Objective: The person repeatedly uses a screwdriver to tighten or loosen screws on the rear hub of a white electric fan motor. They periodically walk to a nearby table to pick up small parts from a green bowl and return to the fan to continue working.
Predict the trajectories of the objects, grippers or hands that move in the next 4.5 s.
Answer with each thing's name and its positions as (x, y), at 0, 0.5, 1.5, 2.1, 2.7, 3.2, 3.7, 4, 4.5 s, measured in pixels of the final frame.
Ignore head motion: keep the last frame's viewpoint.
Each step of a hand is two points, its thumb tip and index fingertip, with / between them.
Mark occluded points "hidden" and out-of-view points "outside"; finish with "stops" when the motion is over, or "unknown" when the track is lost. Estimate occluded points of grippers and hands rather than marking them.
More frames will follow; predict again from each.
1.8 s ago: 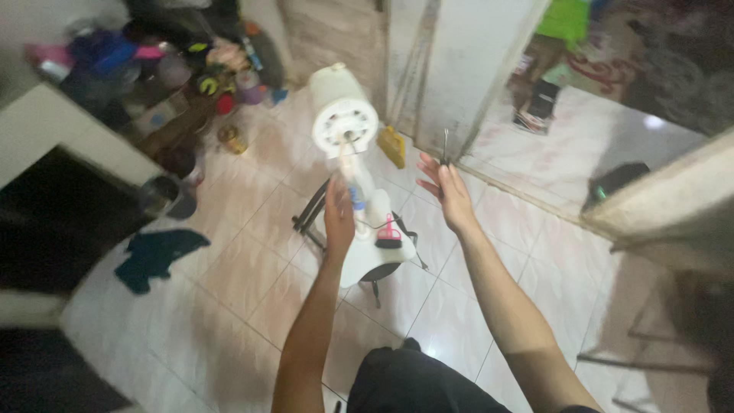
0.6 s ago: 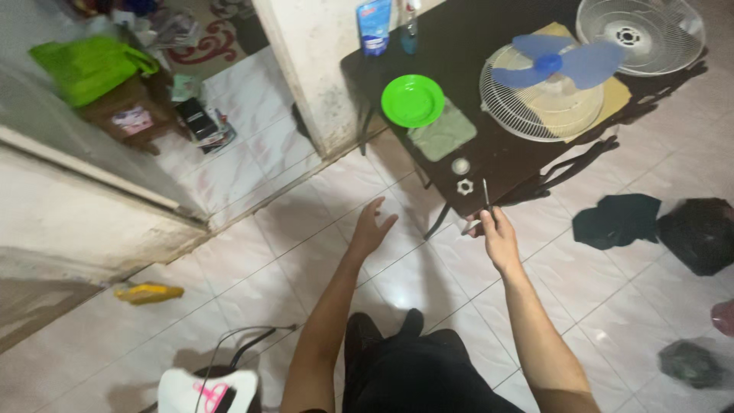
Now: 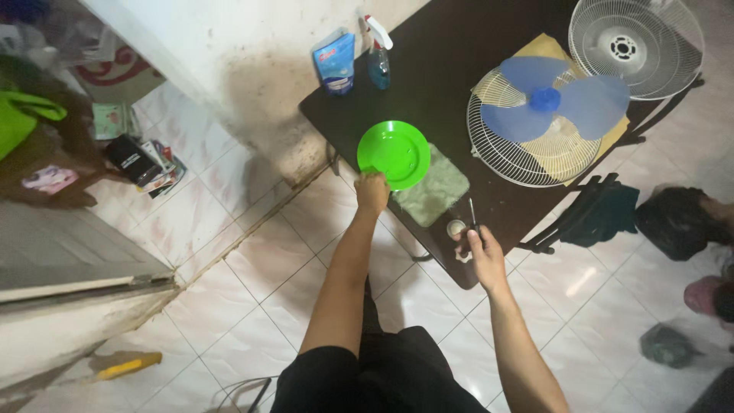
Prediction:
black-handled screwdriver: (475, 225) (476, 221) (366, 266) outside outside outside outside outside outside
small metal screw: hidden hidden (236, 304) outside outside outside outside outside hidden
left hand: (387, 184)/(383, 181) (395, 188)/(390, 180) (248, 303)/(233, 296) outside outside outside outside outside outside
right hand: (472, 231)/(462, 234) (472, 229)/(462, 232) (370, 275)/(365, 280) outside outside outside outside outside outside

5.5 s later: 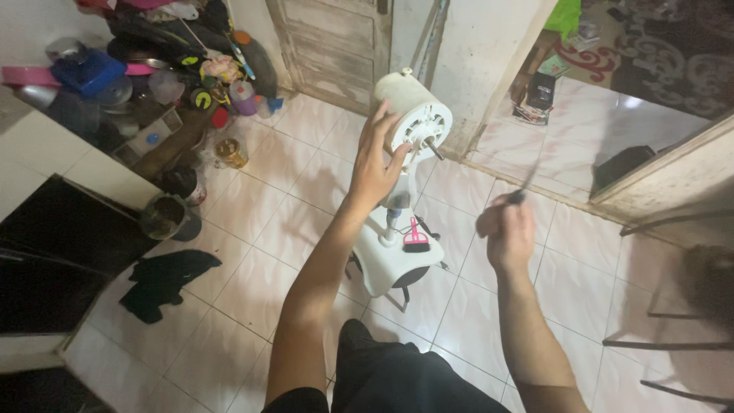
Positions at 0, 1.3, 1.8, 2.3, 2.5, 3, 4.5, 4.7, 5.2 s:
black-handled screwdriver: (518, 194) (440, 181) (440, 182) (441, 179) (443, 179) (440, 180) (433, 163) (430, 156) (443, 146)
left hand: (406, 147)/(394, 117) (417, 151)/(418, 113) (416, 147)/(417, 110) (417, 145)/(417, 109) (417, 145)/(417, 110) (415, 145)/(416, 110) (419, 164)/(375, 85) (416, 157)/(381, 92) (423, 156)/(379, 88)
right hand: (512, 206)/(498, 202) (442, 193)/(446, 182) (445, 194)/(446, 183) (446, 192)/(447, 181) (447, 190)/(450, 179) (449, 191)/(437, 188) (444, 184)/(455, 168) (446, 192)/(438, 172) (456, 169)/(457, 150)

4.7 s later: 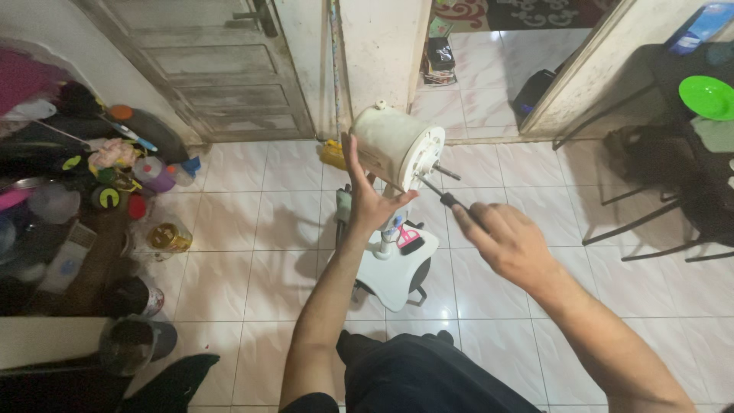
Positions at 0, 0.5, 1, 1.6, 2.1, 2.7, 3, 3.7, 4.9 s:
black-handled screwdriver: (446, 198) (455, 184) (454, 191) (458, 189) (458, 188) (453, 188) (449, 191) (455, 186) (455, 189)
right hand: (476, 229)/(465, 215) (478, 203)/(473, 185) (473, 211)/(447, 191) (484, 195)/(479, 165) (482, 191)/(477, 177) (472, 203)/(466, 194) (462, 208)/(462, 188) (472, 203)/(472, 186) (466, 204)/(469, 189)

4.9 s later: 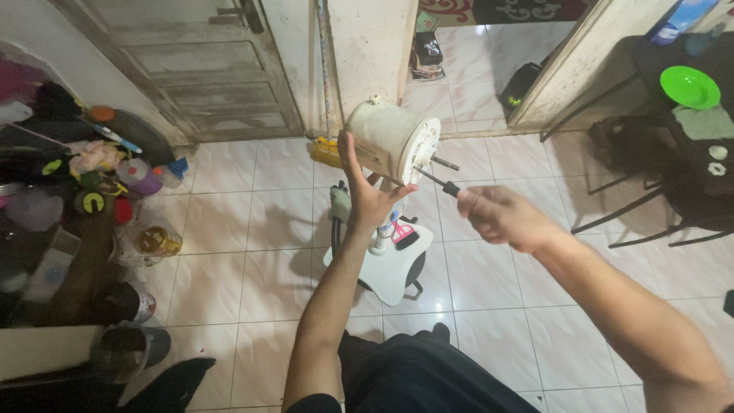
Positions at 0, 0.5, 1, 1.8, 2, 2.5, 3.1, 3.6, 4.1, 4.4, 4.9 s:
right hand: (461, 201)/(462, 186) (466, 209)/(465, 179) (478, 205)/(464, 181) (461, 218)/(459, 196) (462, 203)/(465, 188) (476, 211)/(470, 181) (457, 202)/(464, 211) (464, 213)/(471, 199) (483, 220)/(437, 209) (457, 208)/(465, 198) (470, 211)/(463, 192)

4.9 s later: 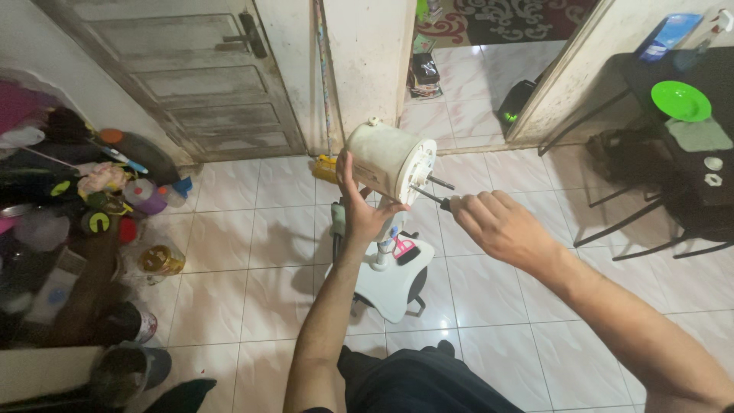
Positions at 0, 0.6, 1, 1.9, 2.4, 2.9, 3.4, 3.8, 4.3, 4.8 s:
black-handled screwdriver: (444, 204) (451, 197) (448, 199) (483, 206) (439, 176) (432, 175) (450, 178) (438, 218) (432, 213) (436, 208)
white standing fan body with motor: (391, 163) (394, 162) (393, 158) (396, 159) (391, 163) (384, 171) (382, 170) (382, 176) (381, 177) (374, 174)
left hand: (408, 211)/(346, 154) (409, 210)/(347, 153) (411, 207)/(348, 151) (410, 208)/(344, 164) (392, 205)/(341, 161) (395, 221)/(337, 175) (403, 208)/(346, 184) (410, 207)/(361, 172) (401, 195)/(380, 157) (400, 194)/(379, 157)
right hand: (464, 219)/(456, 200) (468, 206)/(470, 193) (453, 216)/(463, 203) (495, 222)/(495, 225) (443, 188)/(422, 180) (436, 187)/(422, 195) (451, 188)/(439, 191) (449, 228)/(449, 218) (441, 221)/(440, 211) (452, 224)/(447, 208)

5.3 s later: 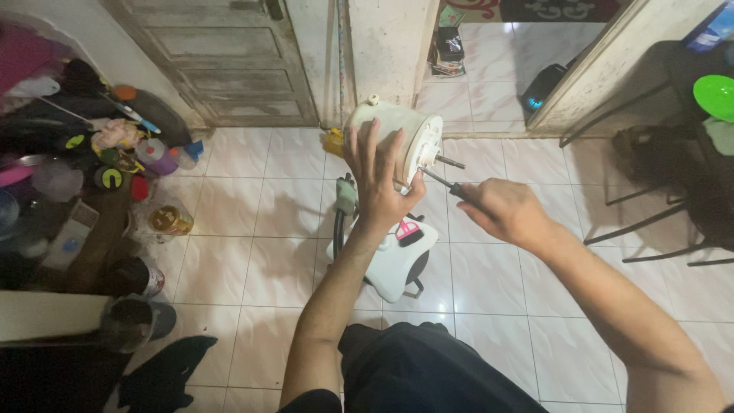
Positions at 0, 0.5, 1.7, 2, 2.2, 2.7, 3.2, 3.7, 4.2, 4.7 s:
black-handled screwdriver: (454, 189) (456, 187) (445, 174) (428, 186) (429, 190) (466, 199) outside outside outside outside
white standing fan body with motor: (396, 142) (400, 142) (421, 152) (417, 151) (417, 157) (434, 184) (434, 184) (434, 184) hidden hidden
left hand: (417, 172)/(399, 132) (420, 173)/(401, 134) (411, 202)/(376, 174) (387, 197)/(378, 181) (384, 198)/(378, 182) (403, 225)/(380, 211) (525, 254)/(524, 238) (653, 232)/(661, 225) (717, 139)/(722, 140) (717, 136)/(714, 127)
right hand: (461, 208)/(462, 192) (457, 201)/(474, 193) (452, 171)/(432, 176) (433, 191)/(414, 191) (434, 194)/(421, 204) (473, 207)/(451, 201) outside outside outside outside

